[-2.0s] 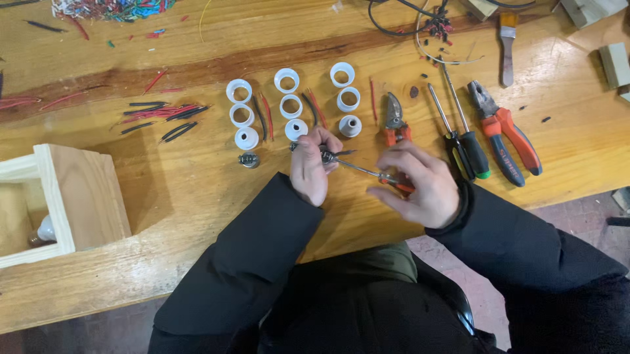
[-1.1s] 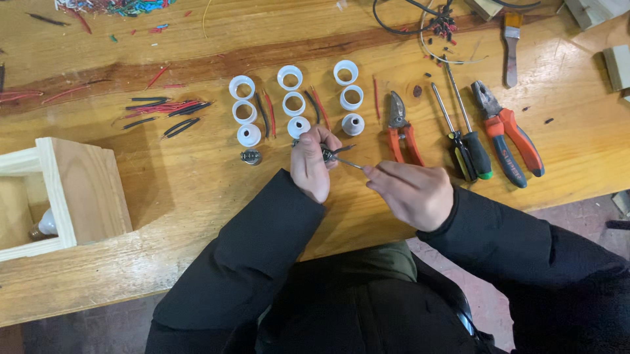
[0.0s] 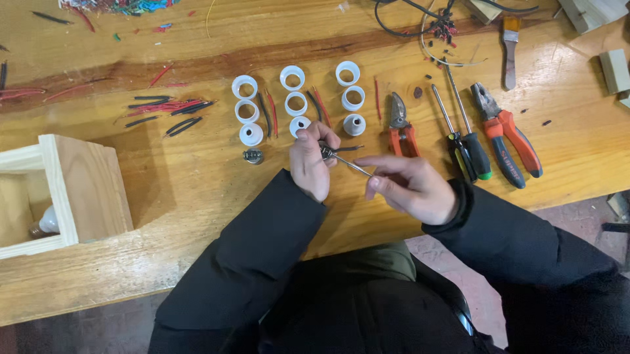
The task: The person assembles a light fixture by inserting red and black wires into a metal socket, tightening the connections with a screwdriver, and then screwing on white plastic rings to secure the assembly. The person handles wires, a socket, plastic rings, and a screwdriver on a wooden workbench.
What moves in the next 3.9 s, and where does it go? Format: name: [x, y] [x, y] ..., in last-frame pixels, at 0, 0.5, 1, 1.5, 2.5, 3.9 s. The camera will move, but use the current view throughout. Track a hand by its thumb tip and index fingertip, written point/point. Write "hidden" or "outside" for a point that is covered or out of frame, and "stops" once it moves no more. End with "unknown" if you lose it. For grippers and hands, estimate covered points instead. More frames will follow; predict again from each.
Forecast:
metal lamp socket with black wire: [327, 152] [339, 139] [365, 150] [369, 155] [342, 161] [329, 157]
small orange-handled screwdriver: [374, 177] [435, 127] [428, 106] stops
short red wire: [377, 98] [377, 98] [377, 98] [377, 98] [373, 94] [381, 126]
left hand: [295, 130]/[335, 148] [349, 142]/[349, 123] [377, 160]/[369, 139] [379, 159]/[375, 147] [378, 163]/[354, 150] [356, 142]/[357, 143]
right hand: [374, 180]/[357, 167] [431, 136]/[433, 126] [387, 138]/[383, 128] [393, 128]/[389, 140] [376, 104]/[381, 89] [366, 139]/[366, 134]

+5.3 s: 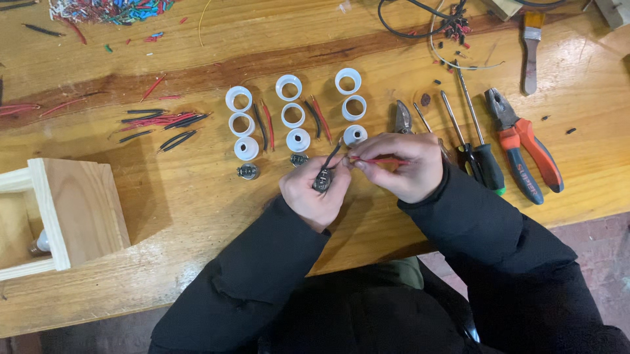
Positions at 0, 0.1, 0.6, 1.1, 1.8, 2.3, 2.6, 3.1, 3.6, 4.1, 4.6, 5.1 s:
metal lamp socket with black wire: [323, 181] [323, 181] [325, 182] [329, 185] [327, 181] [329, 184] [329, 186] [329, 187] [328, 181] [340, 163] [343, 164] [348, 160]
short red wire: [375, 160] [374, 165] [375, 162] [377, 161] [398, 142] [397, 142] [397, 144] [397, 148] [399, 139] [406, 143] [397, 142] [395, 143]
left hand: [343, 159]/[342, 162] [343, 160]/[343, 163] [347, 157]/[347, 159] [347, 159]/[352, 154] [360, 171]/[363, 164] [363, 173]/[363, 166] [366, 172]/[364, 167] [360, 169]/[361, 167] [361, 168]/[359, 164] [354, 162]/[348, 129] [365, 163]/[345, 151] [366, 168]/[350, 145]
right hand: [357, 161]/[360, 160] [352, 164]/[358, 164] [353, 158]/[358, 159] [355, 156]/[359, 159] [369, 161]/[377, 150] [367, 168]/[377, 157] [365, 168]/[374, 158] [362, 165]/[374, 160] [370, 155]/[375, 149] [379, 153]/[374, 152] [377, 153]/[374, 150] [373, 154]/[371, 153]

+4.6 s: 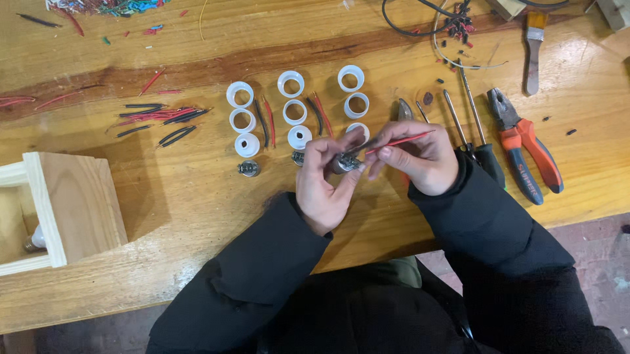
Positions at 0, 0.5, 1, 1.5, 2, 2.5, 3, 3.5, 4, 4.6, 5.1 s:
short red wire: [402, 141] [399, 142] [399, 140] [399, 139] [398, 139] [400, 138] [399, 138] [401, 135] [397, 136] [390, 138] [388, 134]
left hand: [368, 162]/[348, 149] [369, 166]/[354, 143] [371, 167]/[354, 144] [370, 166]/[353, 141] [371, 166]/[355, 142] [367, 164]/[357, 132] [367, 165]/[355, 133] [368, 165]/[356, 140] stops
right hand: [380, 152]/[377, 148] [377, 152]/[374, 151] [377, 151]/[374, 148] [376, 150]/[374, 147] [375, 150]/[372, 149] [378, 147]/[374, 146] [378, 146]/[376, 150] [378, 144]/[373, 146] [370, 147]/[370, 146] stops

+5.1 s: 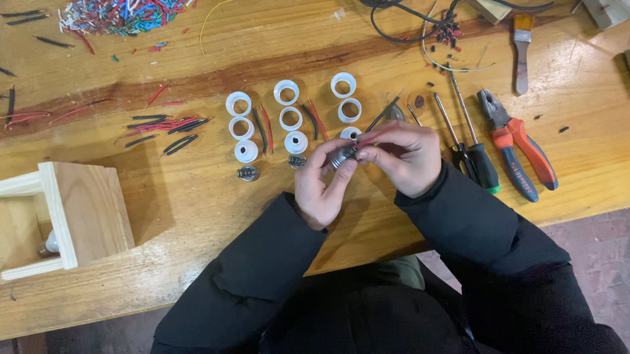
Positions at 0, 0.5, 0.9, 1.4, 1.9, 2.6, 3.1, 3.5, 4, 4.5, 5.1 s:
metal lamp socket with black wire: [342, 157] [350, 160] [346, 163] [344, 163] [344, 165] [330, 159] [334, 161] [342, 161] [340, 165] stops
small orange-handled screwdriver: [417, 120] [417, 120] [417, 120] [417, 120] [417, 120] [417, 120] [446, 165] [454, 167] [456, 274] [454, 293] [428, 256]
short red wire: [376, 135] [373, 121] [369, 123] [378, 138] [367, 132] [335, 142] [333, 131] [354, 147] [344, 151] [360, 153] [357, 153]
left hand: [352, 159]/[348, 140] [360, 165]/[352, 145] [362, 167]/[350, 145] [359, 166]/[347, 139] [362, 168]/[352, 147] [348, 162]/[334, 146] [350, 166]/[336, 149] [354, 166]/[342, 151] [361, 168]/[342, 155] stops
right hand: [356, 150]/[360, 141] [365, 141]/[364, 144] [363, 144]/[368, 137] [353, 148]/[360, 140] [346, 156]/[362, 138] [381, 173]/[400, 152] [436, 174]/[454, 162] [436, 165]/[441, 158] [405, 209]/[410, 204] [406, 215]/[405, 210] [393, 202]/[398, 196]

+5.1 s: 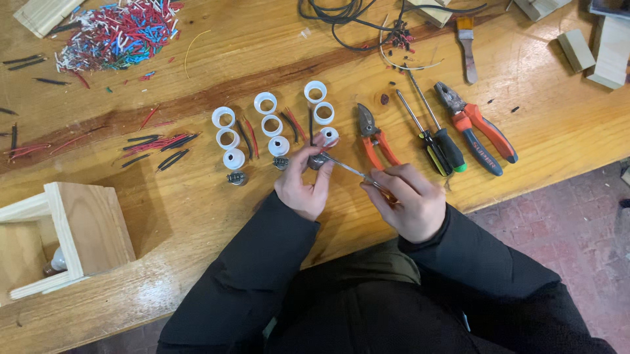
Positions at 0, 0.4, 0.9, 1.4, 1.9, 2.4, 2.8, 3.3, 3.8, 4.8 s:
small orange-handled screwdriver: [367, 179] [365, 180] [366, 177] [363, 176] [364, 179] [358, 181] [365, 176] [354, 173] [353, 177] [359, 181]
short red wire: [331, 144] [334, 146] [334, 143] [334, 142] [337, 132] [320, 133] [332, 136] [326, 139] [317, 143] [326, 143]
left hand: [332, 158]/[319, 149] [331, 160]/[319, 153] [330, 159]/[321, 152] [329, 159]/[318, 152] [330, 158]/[304, 137] [338, 160]/[319, 147] [319, 165]/[323, 141] [317, 153]/[328, 152] [316, 159]/[322, 160] [321, 160]/[325, 161]
right hand: [367, 182]/[371, 176] [361, 180]/[366, 177] [364, 178]/[369, 171] [365, 172]/[367, 169] [362, 178]/[364, 173] [356, 178]/[361, 177] [365, 177]/[368, 175] [362, 175]/[363, 177] [350, 185]/[358, 172] [359, 187]/[365, 176]

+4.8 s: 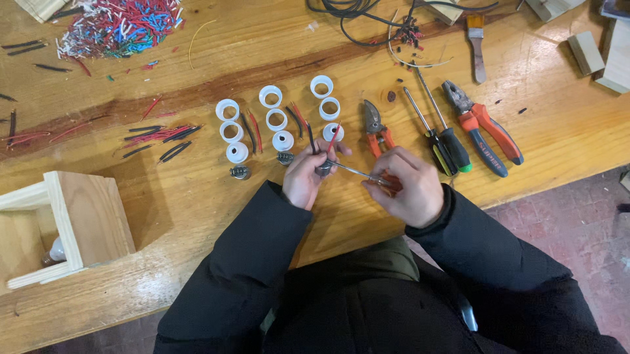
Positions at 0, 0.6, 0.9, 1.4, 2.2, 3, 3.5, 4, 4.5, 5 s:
metal lamp socket with black wire: [324, 167] [324, 165] [322, 161] [325, 161] [321, 159] [328, 152] [323, 143] [328, 146] [328, 149] [328, 152]
short red wire: [334, 139] [329, 141] [332, 141] [332, 158] [331, 157] [347, 143] [340, 141] [337, 146] [342, 150] [345, 153]
left hand: [327, 156]/[332, 157] [319, 153]/[334, 148] [331, 174]/[333, 150] [336, 162]/[330, 156] [334, 157]/[327, 155] [344, 156]/[330, 144] [335, 149]/[334, 128] [335, 151]/[334, 128] [337, 156]/[339, 135] [337, 158]/[337, 137]
right hand: [366, 184]/[373, 174] [367, 175]/[375, 170] [365, 175]/[369, 169] [367, 180]/[368, 173] [360, 175]/[355, 173] [371, 171]/[367, 160] [377, 174]/[373, 164] [371, 172]/[367, 166] [368, 175]/[367, 167] [371, 181]/[361, 166]

